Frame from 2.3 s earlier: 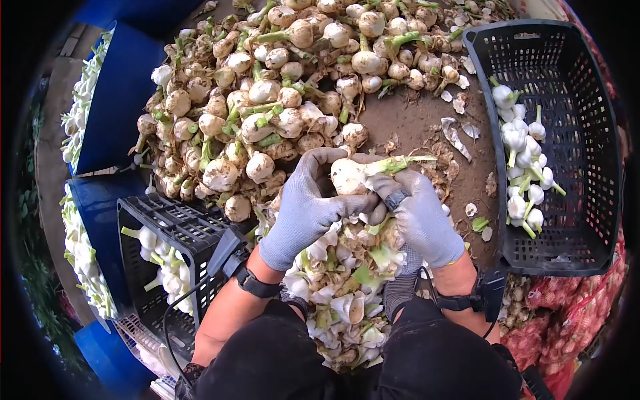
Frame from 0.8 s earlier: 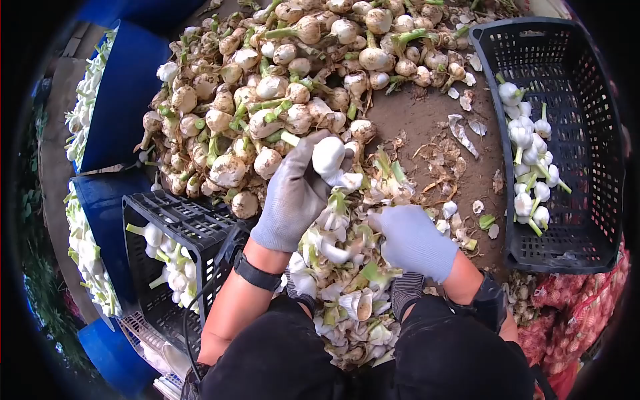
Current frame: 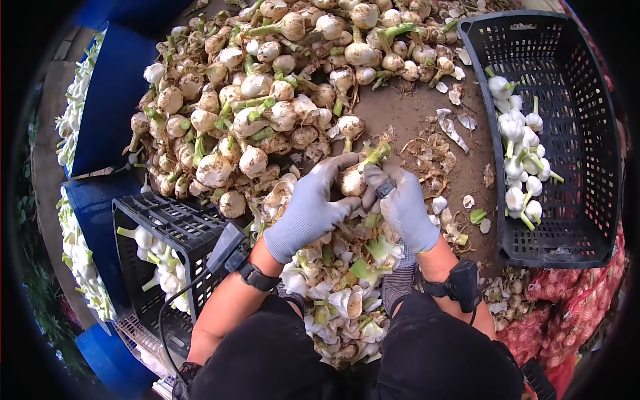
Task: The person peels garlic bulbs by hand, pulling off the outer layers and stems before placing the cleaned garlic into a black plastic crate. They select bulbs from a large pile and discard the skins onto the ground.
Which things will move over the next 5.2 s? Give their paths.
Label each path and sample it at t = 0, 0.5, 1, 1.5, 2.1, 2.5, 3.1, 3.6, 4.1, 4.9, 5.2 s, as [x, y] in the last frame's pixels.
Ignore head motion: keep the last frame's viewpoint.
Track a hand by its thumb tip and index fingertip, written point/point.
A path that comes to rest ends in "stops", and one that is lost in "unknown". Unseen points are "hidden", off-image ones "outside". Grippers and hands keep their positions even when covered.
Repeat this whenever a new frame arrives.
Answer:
garlic bulb with green stem: [353, 181] [341, 189] [338, 176] [338, 186] [354, 152] [532, 183] [532, 183] [532, 183] [532, 183] hidden hidden
garlic bulb with green stem: [350, 127] [350, 127] [350, 127] [350, 127] [352, 121] [352, 117] [342, 182] [338, 173] [334, 196] [551, 148] [551, 148]
heap of garlic skins: [342, 278] [342, 278] [342, 278] [342, 278] [342, 278] [342, 278] [342, 278] [342, 278] [342, 278] [334, 284] [347, 329]
left hand: [362, 201]/[356, 159] [352, 206]/[344, 169] [339, 193]/[332, 155] [310, 168]/[316, 172] [370, 151]/[358, 118] [325, 131]/[318, 108] [345, 203]/[341, 161] [353, 194]/[335, 142] [309, 173]/[333, 172] [330, 272]/[334, 240] [327, 316]/[339, 300]
right hand: [366, 174]/[361, 173] [362, 182]/[353, 196] [363, 186]/[357, 177] [367, 205]/[356, 194] [410, 192]/[399, 182] [359, 133]/[346, 125] [358, 184]/[350, 183] [364, 180]/[357, 171] [390, 190]/[389, 181] [353, 249]/[329, 225] [368, 292]/[360, 279]

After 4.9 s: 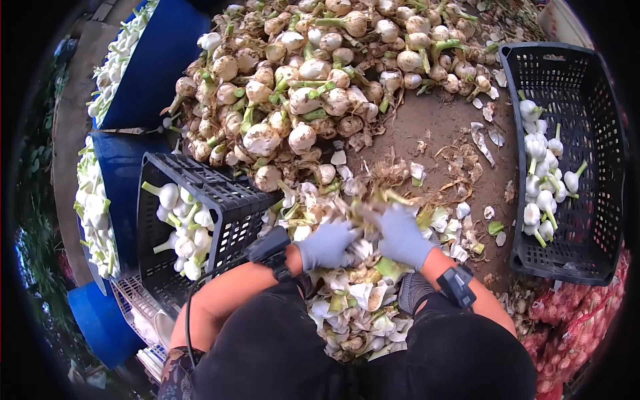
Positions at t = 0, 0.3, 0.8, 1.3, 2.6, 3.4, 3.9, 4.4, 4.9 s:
small garlic bulb with short stem: hidden hidden [329, 175] [351, 189] [366, 186] hidden hidden hidden hidden
garlic bulb with brownish skin: hidden hidden hidden hidden hidden [595, 186] [559, 171] stops
heap of garlic skins: [357, 270] [360, 320] [366, 280] stops
left hand: [354, 258]/[363, 228] [344, 302]/[356, 289] [318, 196]/[308, 176] [350, 197]/[354, 173] [379, 200]/[368, 156] [377, 55]/[379, 39] [393, 188]/[389, 152] [376, 154]/[390, 145] [391, 155]/[379, 129]
right hand: [381, 238]/[361, 212] [385, 285]/[378, 273] [326, 163]/[335, 169] [371, 190]/[372, 199] [386, 189]/[384, 176] [382, 150]/[385, 141] [400, 159]/[391, 169] [412, 169]/[413, 169] [400, 187]/[400, 170]

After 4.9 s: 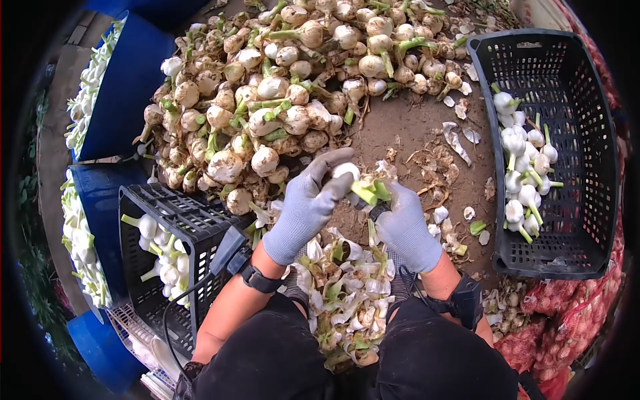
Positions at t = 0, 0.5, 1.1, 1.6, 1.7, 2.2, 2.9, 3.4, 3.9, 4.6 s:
garlic bulb with green stem: [346, 176] [351, 189] [432, 143] [567, 193] hidden hidden hidden hidden hidden hidden
small garlic bulb with green stem: hidden hidden hidden [420, 93] [387, 137] [349, 186] [345, 178] [338, 192] [401, 137] hidden
small garlic bulb with long stem: hidden hidden hidden hidden [421, 118] [421, 118] [421, 118] [421, 118] [421, 118] [340, 161]
left hand: [349, 176]/[338, 147] [377, 198]/[361, 157] [402, 86]/[408, 68] [367, 142]/[357, 106] [376, 164]/[373, 121] [359, 204]/[354, 170] [324, 159]/[357, 159] [354, 202]/[350, 181] [376, 129]/[389, 106] [361, 168]/[353, 144]
right hand: [366, 204]/[365, 185] [382, 178]/[377, 160] [409, 194]/[402, 182] [430, 101]/[423, 85] [399, 133]/[390, 117] [368, 181]/[363, 193] [367, 185]/[370, 178] [362, 206]/[362, 192] [373, 237]/[358, 221] [396, 152]/[389, 138]

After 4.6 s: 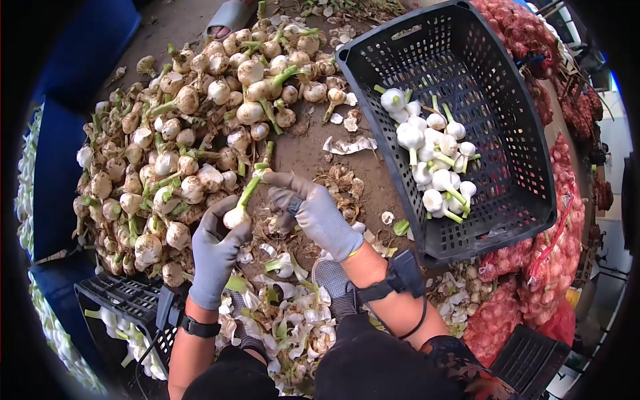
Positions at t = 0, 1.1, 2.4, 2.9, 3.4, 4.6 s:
small garlic bulb with long stem: [236, 219] [257, 237] hidden hidden hidden hidden
garlic bulb with long stem: [266, 176] [266, 176] [266, 176] [266, 176] [266, 176] [249, 246]
left hand: [249, 224]/[239, 202] [226, 235]/[252, 218] [295, 223]/[297, 208] [285, 232]/[288, 218] [224, 221]/[228, 209] [250, 262]/[242, 230]
right hand: [274, 200]/[267, 187] [270, 242]/[267, 221] [448, 120]/[453, 110] [476, 151]/[479, 151] [352, 259]/[326, 246] [255, 240]/[255, 242]

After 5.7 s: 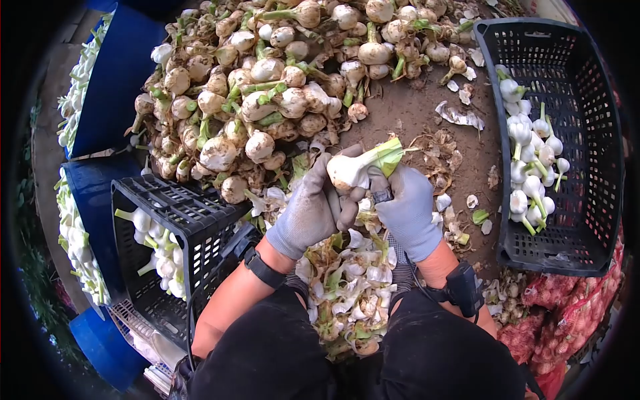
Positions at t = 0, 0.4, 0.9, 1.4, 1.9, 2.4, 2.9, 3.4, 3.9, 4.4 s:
garlic bulb with long stem: [346, 172] [336, 187] [329, 161] [572, 174] hidden hidden hidden hidden hidden hidden
small garlic bulb with thin stem: hidden hidden hidden hidden [343, 159] [344, 166] [342, 171] [337, 178] [337, 175] [336, 162]
large garlic bulb with thick stem: hidden hidden hidden [353, 89] [365, 94] stops
left hand: [318, 152]/[355, 152] [325, 154]/[327, 144] [307, 141]/[325, 123] [323, 117]/[330, 107] [352, 158]/[349, 144] [345, 169]/[348, 149] [346, 176]/[347, 156] [326, 157]/[344, 154] [346, 172]/[346, 161] [307, 147]/[332, 129]
right hand: [373, 173]/[379, 163] [356, 201]/[349, 194] [394, 202]/[397, 199] [362, 116]/[363, 101] [348, 164]/[358, 153] [365, 161]/[355, 170] [365, 174]/[351, 177] [363, 175]/[359, 158] [363, 191]/[349, 174] [402, 186]/[398, 176]

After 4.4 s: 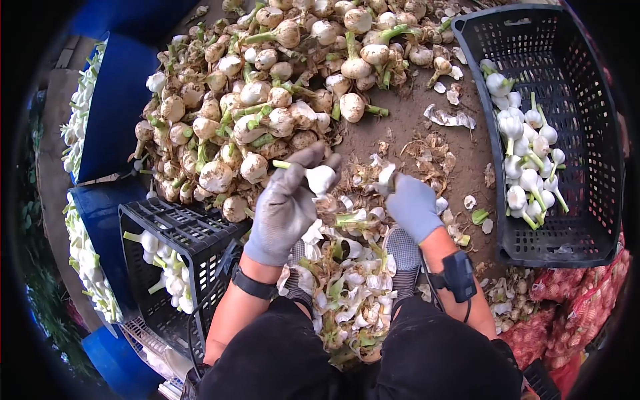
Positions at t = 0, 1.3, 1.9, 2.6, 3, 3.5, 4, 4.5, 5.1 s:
large garlic bulb with thick stem: [352, 107] [358, 187] [331, 187] [324, 190] [327, 197] [325, 188] [346, 217] [324, 186] [343, 213]
left hand: [291, 167]/[315, 147] [370, 207]/[358, 163] [307, 174]/[337, 162] [322, 200]/[326, 166] [303, 179]/[333, 168] [340, 207]/[320, 172] [349, 237]/[355, 189] [332, 202]/[329, 175] [355, 233]/[351, 189]
right hand: [394, 194]/[391, 184] [368, 172]/[366, 183] [358, 187]/[359, 169] [355, 196]/[340, 200] [351, 197]/[350, 180] [356, 208]/[346, 197] [396, 148]/[393, 133] [364, 192]/[368, 161] [366, 191]/[357, 181]

